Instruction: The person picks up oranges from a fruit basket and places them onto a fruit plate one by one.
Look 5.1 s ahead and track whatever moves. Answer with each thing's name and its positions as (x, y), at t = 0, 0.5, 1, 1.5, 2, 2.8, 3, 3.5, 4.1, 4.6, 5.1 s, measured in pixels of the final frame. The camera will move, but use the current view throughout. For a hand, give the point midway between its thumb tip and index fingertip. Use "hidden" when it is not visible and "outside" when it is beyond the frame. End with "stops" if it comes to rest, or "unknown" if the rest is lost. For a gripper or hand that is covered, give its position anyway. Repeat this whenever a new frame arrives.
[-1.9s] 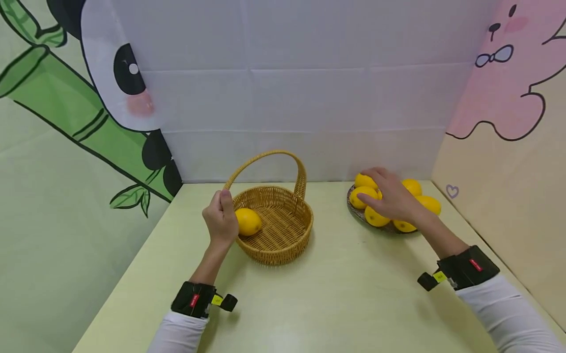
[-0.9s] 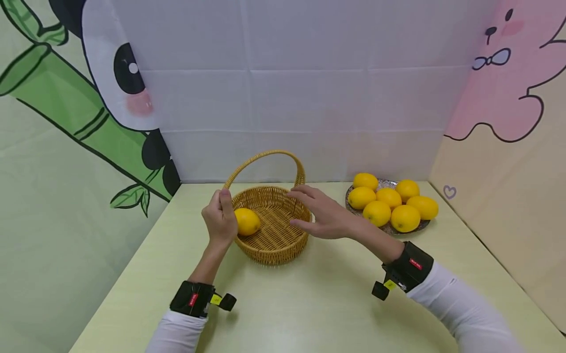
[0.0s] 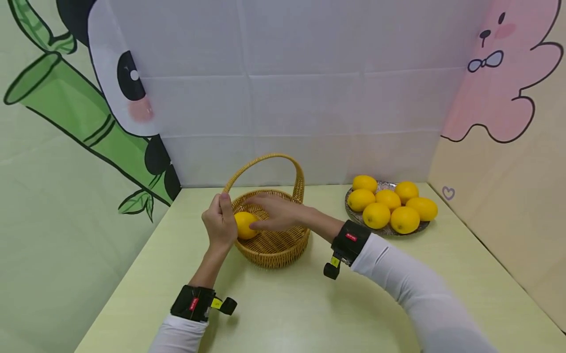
yellow lemon-shaped citrus fruit: (246, 226) (245, 225) (243, 224) (244, 224) (244, 225) (254, 221) (262, 215) (290, 211) (335, 202) (363, 187) (381, 169)
right hand: (240, 215) (230, 221) (227, 226) (227, 229) (229, 228) (242, 222) (251, 217) (278, 211) (323, 202) (350, 186) (368, 168)

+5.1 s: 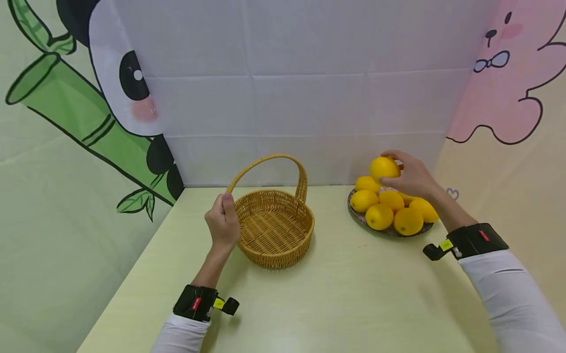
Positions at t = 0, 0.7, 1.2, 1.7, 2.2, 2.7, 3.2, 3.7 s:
yellow lemon-shaped citrus fruit: (385, 170) (389, 170) (389, 174) (385, 175) (386, 178) (387, 180) stops
right hand: (371, 168) (376, 167) (376, 173) (373, 173) (375, 176) stops

